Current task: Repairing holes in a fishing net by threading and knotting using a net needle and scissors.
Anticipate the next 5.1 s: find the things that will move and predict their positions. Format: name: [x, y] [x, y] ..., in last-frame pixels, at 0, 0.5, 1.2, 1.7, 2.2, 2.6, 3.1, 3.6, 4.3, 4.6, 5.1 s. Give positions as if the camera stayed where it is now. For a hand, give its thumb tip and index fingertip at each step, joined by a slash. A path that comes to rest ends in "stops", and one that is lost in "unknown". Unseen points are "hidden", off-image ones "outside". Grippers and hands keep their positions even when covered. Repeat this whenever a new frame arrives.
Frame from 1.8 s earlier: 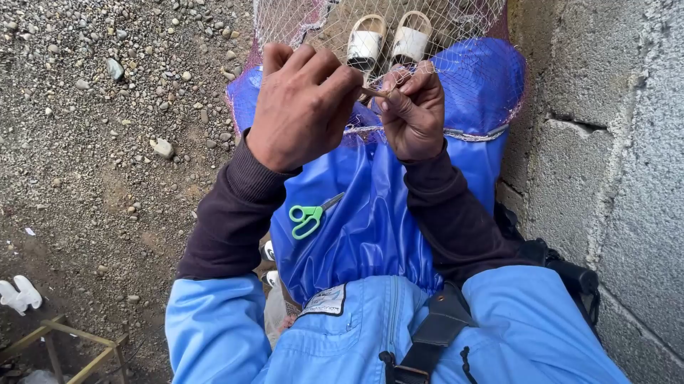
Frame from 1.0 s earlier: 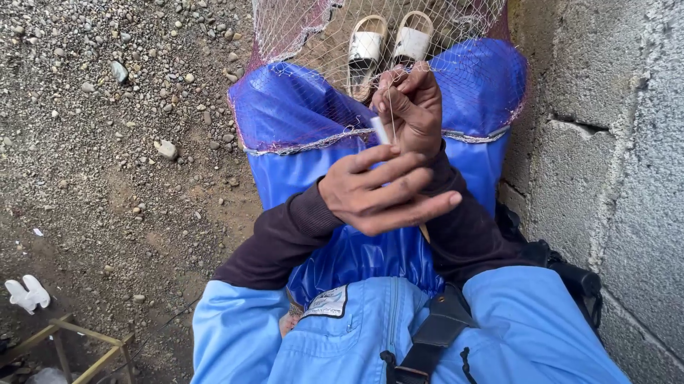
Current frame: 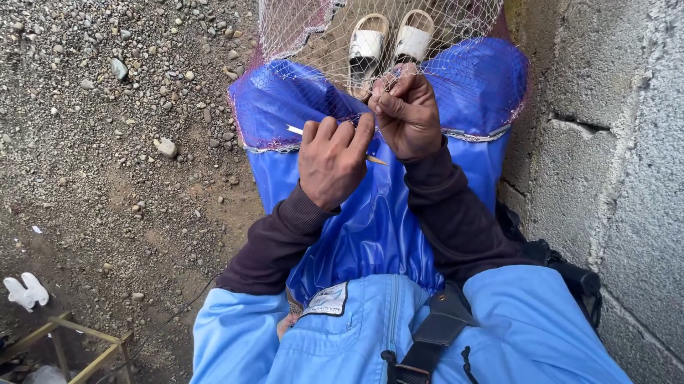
wooden net needle with twine: [338, 146] [350, 125] [354, 104] [352, 115] [357, 125] [353, 105] [364, 144] [343, 93] [355, 118] [350, 117] [347, 120]
white and purple fishing net: [385, 66] [382, 63] [378, 56] [371, 60] [365, 61] [363, 55] [365, 61] [362, 65] [353, 68] [346, 69] [348, 71]
left hand: [357, 128]/[366, 108] [366, 109]/[376, 91] [370, 81]/[374, 63] [376, 93]/[378, 78] [383, 103]/[385, 79] [366, 88]/[369, 58] [388, 129]/[404, 108] [346, 102]/[343, 74] [347, 127]/[349, 115] [344, 131]/[349, 122] [348, 130]/[346, 128]
right hand: [388, 100]/[398, 97] [386, 83]/[399, 80] [390, 59]/[375, 37] [394, 51]/[384, 52] [395, 48]/[387, 51] [399, 51]/[371, 54] [371, 78]/[361, 84] [426, 59]/[414, 73] [417, 43]/[409, 62] stops

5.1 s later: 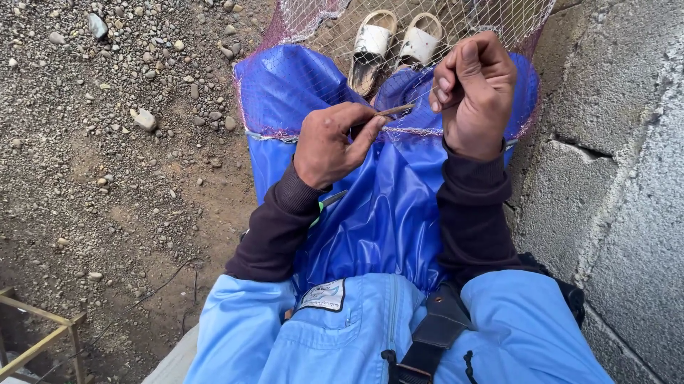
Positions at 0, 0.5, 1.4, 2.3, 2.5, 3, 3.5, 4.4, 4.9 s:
wooden net needle with twine: [381, 113] [384, 121] hidden [413, 66] [414, 72] [472, 133] [411, 139] [445, 194] [449, 204]
white and purple fishing net: [393, 62] [399, 60] [412, 59] [416, 61] [414, 59] [403, 61] [429, 62] [412, 64] [417, 65]
left hand: [380, 123]/[378, 121] [389, 116]/[367, 127] [390, 64]/[396, 45] [404, 62]/[406, 58] [418, 77]/[417, 52] [511, 192]/[519, 192] [422, 134]/[424, 125] [491, 180]/[503, 157] [485, 197]/[504, 172]
right hand: [467, 45]/[459, 64] [468, 48]/[461, 63] [448, 67]/[449, 66] [450, 62]/[451, 59] [452, 61]/[450, 57] [452, 66]/[447, 63] [468, 56]/[447, 54] [417, 63]/[448, 37] [426, 47]/[447, 44]

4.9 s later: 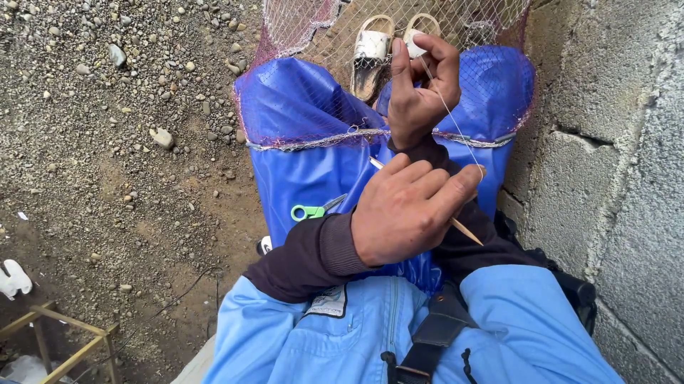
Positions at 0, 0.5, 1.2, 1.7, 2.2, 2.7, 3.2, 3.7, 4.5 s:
wooden net needle with twine: [426, 202] [426, 208] [417, 230] [408, 234] [387, 213] [389, 213] [367, 197] hidden hidden
white and purple fishing net: [387, 66] [385, 68] [379, 68] [379, 66] [381, 68] [377, 69] [379, 73] [390, 83] [402, 70]
left hand: [462, 192]/[478, 166] [467, 200]/[479, 172] [458, 212]/[475, 195] [449, 215]/[465, 197] [408, 193]/[414, 175] [421, 206]/[429, 187] [397, 184]/[402, 163] [304, 213]/[309, 202] [275, 162]/[271, 132]
right hand: [397, 47]/[417, 42] [404, 39]/[408, 37] [399, 43]/[404, 44] [410, 38]/[411, 35] [413, 51]/[428, 30] [419, 69]/[436, 47] [399, 165]/[404, 167] [421, 162]/[419, 146] [444, 52]/[429, 53]

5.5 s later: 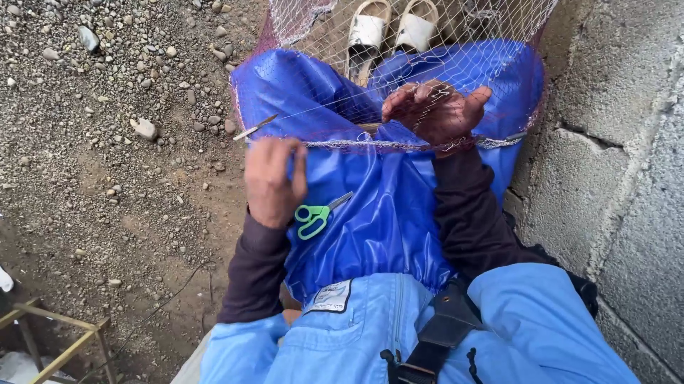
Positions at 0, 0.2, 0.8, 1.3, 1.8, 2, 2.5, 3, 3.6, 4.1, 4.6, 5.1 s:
wooden net needle with twine: [255, 127] [255, 127] [255, 127] [255, 127] [255, 127] [255, 127] [255, 127] [255, 127] [255, 127] [255, 127] [255, 127] [264, 147]
green-handled scissors: [321, 214] [326, 209] [311, 213] [341, 175] [385, 102] [383, 99] [368, 106] [378, 91] [373, 92] [334, 176] [311, 217] [311, 217]
white and purple fishing net: [393, 68] [398, 68] [394, 69] [396, 71] [388, 68] [386, 68] [382, 68] [379, 67] [374, 68] [376, 67] [391, 65] [385, 66]
left hand: [304, 149]/[303, 143] [332, 213]/[334, 205] [300, 229]/[298, 212] [336, 191]/[347, 160] [368, 121]/[381, 84] [365, 121]/[376, 83] [350, 129]/[363, 92] [360, 110]/[372, 74] [358, 111]/[370, 77] [318, 190]/[307, 168] [290, 178]/[280, 164] [271, 130]/[271, 124]
right hand: [485, 97]/[419, 98] [486, 97]/[422, 104] [479, 105]/[423, 126] [481, 90]/[422, 96] [476, 82]/[431, 84] [473, 82]/[430, 88] [471, 78]/[421, 92] [472, 76]/[422, 93] [468, 76]/[417, 90] [476, 77]/[421, 82] [486, 70]/[432, 75] [487, 71]/[433, 78]

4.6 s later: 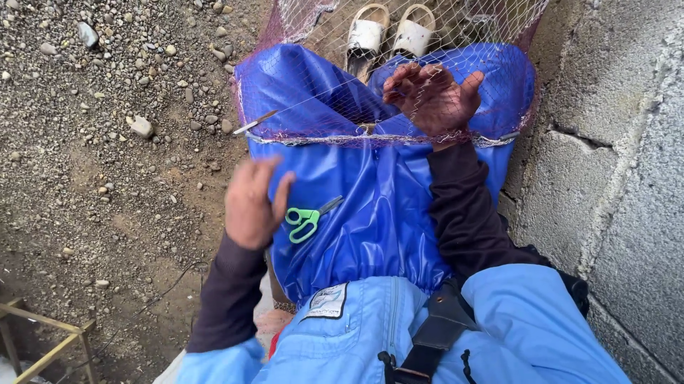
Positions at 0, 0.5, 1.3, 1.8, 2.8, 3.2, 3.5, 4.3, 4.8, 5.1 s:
wooden net needle with twine: [254, 123] [263, 144] [274, 172] [256, 169] [396, 179] [366, 176] [338, 161] [264, 122] stops
green-handled scissors: [311, 218] [311, 218] [311, 218] [311, 218] [311, 218] [311, 218] [311, 218] [309, 208] [313, 210] [295, 206]
white and purple fishing net: [390, 64] [386, 65] [384, 69] [387, 67] [379, 67] [379, 65] [386, 60] [381, 53] [387, 57] [386, 56]
left hand: [289, 175]/[279, 161] [271, 128]/[271, 122] [315, 166]/[325, 147] [300, 163]/[311, 139] [433, 213]/[437, 204] [414, 202]/[430, 183] [269, 141]/[279, 126] [313, 211]/[311, 199] [306, 222]/[302, 199] [283, 225]/[290, 198]
right hand: [480, 73]/[429, 76] [482, 74]/[430, 79] [485, 79]/[430, 110] [484, 79]/[431, 115] [478, 77]/[418, 101] [475, 75]/[417, 98] [476, 80]/[415, 96] [476, 74]/[417, 83] [475, 75]/[420, 104] [477, 75]/[420, 110]

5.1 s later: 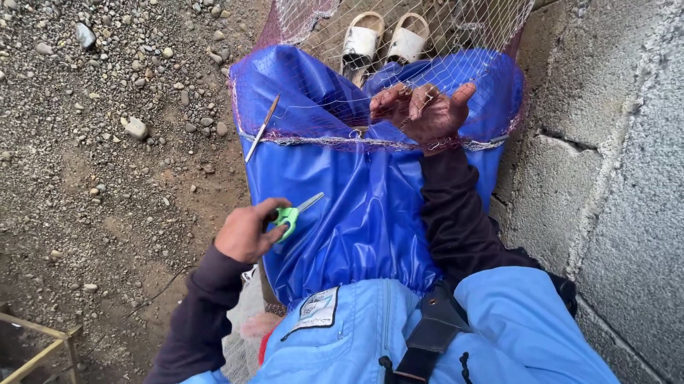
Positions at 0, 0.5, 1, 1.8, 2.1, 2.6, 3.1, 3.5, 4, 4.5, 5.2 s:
wooden net needle with twine: [263, 127] [263, 127] [263, 127] [263, 127] [263, 127] [263, 127] [263, 127] [263, 127] [263, 127] [263, 127] [247, 158]
green-handled scissors: [292, 214] [351, 99] [366, 90] [369, 88] [367, 90] [345, 113] [379, 116] [378, 115] [360, 138] [313, 231] [313, 231]
white and purple fishing net: [383, 66] [381, 65] [380, 65] [380, 66] [380, 66] [382, 67] [380, 68] [379, 68] [379, 68] [388, 72] [399, 64]
left hand: [280, 232]/[287, 206] [343, 110]/[351, 81] [353, 103]/[361, 81] [352, 102]/[366, 75] [351, 104]/[360, 78] [328, 126]/[340, 104] [365, 132]/[377, 102] [362, 133]/[378, 100] [345, 158]/[362, 125] [289, 231]/[308, 214] [234, 160]/[230, 158]
right hand: [473, 86]/[417, 120] [469, 83]/[413, 119] [466, 85]/[411, 123] [461, 85]/[410, 124] [462, 85]/[411, 126] [464, 89]/[410, 127] [461, 89]/[410, 127] [461, 92]/[409, 125] [461, 94]/[409, 123] [473, 82]/[419, 100] [467, 88]/[418, 112]

